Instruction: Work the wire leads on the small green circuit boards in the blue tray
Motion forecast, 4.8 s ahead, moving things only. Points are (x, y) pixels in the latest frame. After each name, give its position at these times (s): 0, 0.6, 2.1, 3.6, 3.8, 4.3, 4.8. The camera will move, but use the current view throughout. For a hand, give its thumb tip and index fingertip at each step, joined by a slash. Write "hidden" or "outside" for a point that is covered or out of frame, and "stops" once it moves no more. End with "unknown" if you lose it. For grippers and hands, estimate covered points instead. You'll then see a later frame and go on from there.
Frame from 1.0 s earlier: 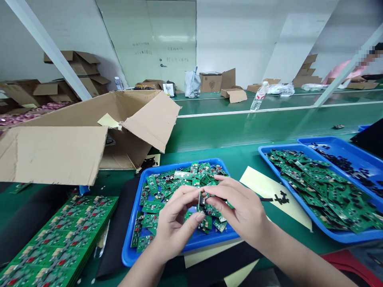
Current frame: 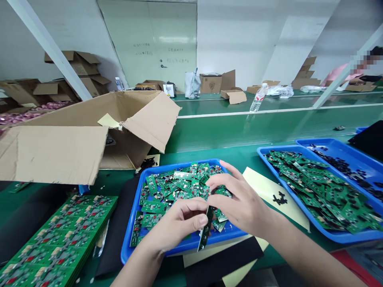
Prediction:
small green circuit board: (206, 227) (199, 206) (201, 206) (202, 221) (202, 223) (191, 197) (193, 199)
thin black foam strip: hidden hidden hidden (213, 226) (212, 232) (220, 214) (200, 198)
left hand: (209, 218)/(216, 220) (202, 209)/(213, 204) (197, 208)/(204, 212) (207, 227)/(203, 234) (206, 233)/(203, 239) (195, 207)/(199, 190) (198, 205)/(199, 192)
right hand: (222, 192)/(206, 204) (223, 191)/(216, 195) (221, 213)/(217, 223) (215, 226)/(214, 229) (216, 231)/(211, 236) (210, 213)/(200, 216) (208, 202)/(200, 203)

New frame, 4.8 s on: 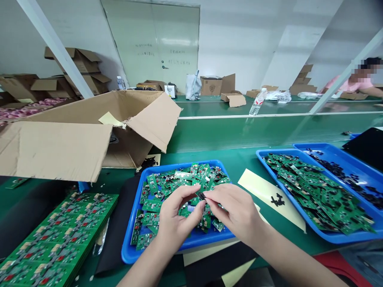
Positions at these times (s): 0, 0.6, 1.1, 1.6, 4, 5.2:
small green circuit board: (196, 197) (201, 184) (205, 186) (213, 191) hidden hidden
thin black foam strip: (203, 196) hidden hidden (244, 181) (360, 211) (222, 179)
left hand: (201, 203)/(203, 190) (201, 199)/(207, 196) (201, 199)/(206, 197) (205, 204)/(207, 201) (206, 199)/(208, 191) (198, 190)/(197, 179)
right hand: (211, 199)/(203, 201) (212, 198)/(204, 201) (207, 199)/(206, 207) (235, 180)/(236, 174) (349, 204)/(353, 201) (215, 183)/(215, 172)

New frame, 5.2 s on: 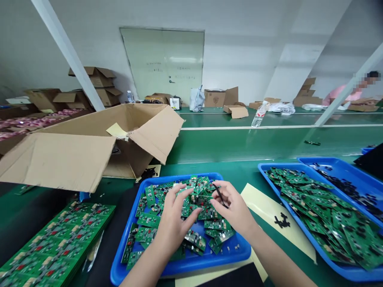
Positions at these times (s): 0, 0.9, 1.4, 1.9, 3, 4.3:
small green circuit board: hidden (192, 204) (200, 207) (201, 226) (189, 218) (190, 218)
thin black foam strip: (220, 195) (217, 196) (216, 196) (210, 210) hidden (212, 217)
left hand: (194, 206)/(193, 193) (193, 202)/(184, 193) (198, 212)/(189, 188) (210, 230)/(210, 238) (207, 217)/(201, 225) (200, 213)/(202, 233)
right hand: (212, 199)/(212, 187) (204, 221)/(199, 211) (212, 206)/(210, 189) (211, 224)/(201, 208) (214, 220)/(202, 216) (218, 220)/(221, 231)

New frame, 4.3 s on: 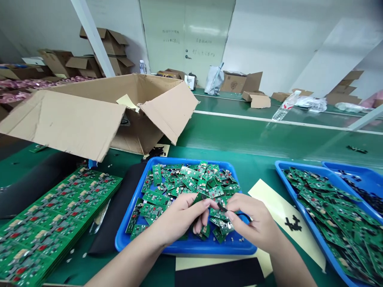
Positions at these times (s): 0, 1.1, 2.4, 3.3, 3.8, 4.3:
small green circuit board: (199, 204) (205, 213) (210, 210) (216, 204) (214, 202) (217, 206)
left hand: (212, 201)/(211, 222) (211, 200)/(213, 223) (216, 202)/(212, 231) (215, 205)/(224, 199) stops
right hand: (230, 212)/(232, 223) (220, 212)/(219, 221) (225, 203)/(221, 208) (226, 204)/(222, 203) (228, 208)/(225, 212) (254, 212)/(241, 216)

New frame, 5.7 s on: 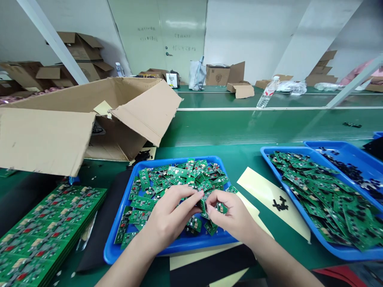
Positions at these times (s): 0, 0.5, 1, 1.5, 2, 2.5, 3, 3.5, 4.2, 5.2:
small green circuit board: (203, 207) (203, 201) (203, 206) (197, 212) (195, 215) (201, 201) (193, 200) (197, 209) stops
thin black foam strip: hidden hidden hidden hidden hidden hidden (228, 220) (239, 234) (209, 213) (206, 209)
left hand: (195, 205)/(206, 195) (203, 210)/(210, 191) (203, 208)/(215, 202) (198, 201)/(197, 227) (199, 207)/(192, 226) (199, 208)/(215, 194) (192, 204)/(203, 200) (192, 210)/(203, 209) (196, 209)/(199, 217) (195, 207)/(200, 216)
right hand: (208, 209)/(209, 216) (210, 202)/(206, 200) (213, 199)/(209, 200) (217, 198)/(211, 202) (218, 198)/(201, 199) (243, 172)/(221, 172) (243, 192)/(236, 208) (211, 221)/(215, 227) (211, 225)/(211, 236) (212, 209)/(208, 213)

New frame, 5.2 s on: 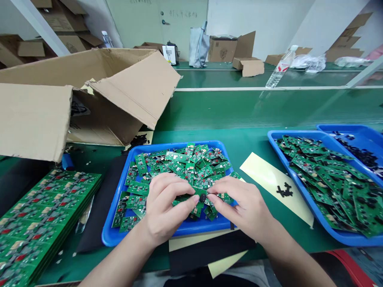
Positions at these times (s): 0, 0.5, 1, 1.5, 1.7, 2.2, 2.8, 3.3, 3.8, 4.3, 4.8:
small green circuit board: (191, 199) (198, 200) (198, 206) (196, 206) (191, 188) (199, 187) (200, 174) (198, 173) (199, 176) (205, 191) (208, 194)
thin black foam strip: (204, 197) (205, 201) (206, 204) (203, 205) (200, 198) (202, 192) (198, 192) (197, 192) (220, 188) (245, 184) (231, 173)
left hand: (192, 195)/(197, 205) (194, 195)/(197, 208) (202, 210)/(197, 211) (200, 215)/(197, 212) (197, 197)/(197, 192) (195, 197)/(199, 183) (196, 197)/(200, 193) (196, 196)/(198, 196) (197, 200)/(200, 202) (199, 211)/(203, 218) (202, 216)/(202, 211)
right hand: (211, 197)/(206, 201) (213, 199)/(207, 203) (209, 203)/(202, 205) (205, 207)/(197, 205) (206, 199)/(199, 202) (210, 195)/(202, 195) (211, 194)/(201, 194) (210, 194)/(202, 196) (209, 196)/(205, 205) (233, 175)/(227, 185) (214, 178)/(222, 167)

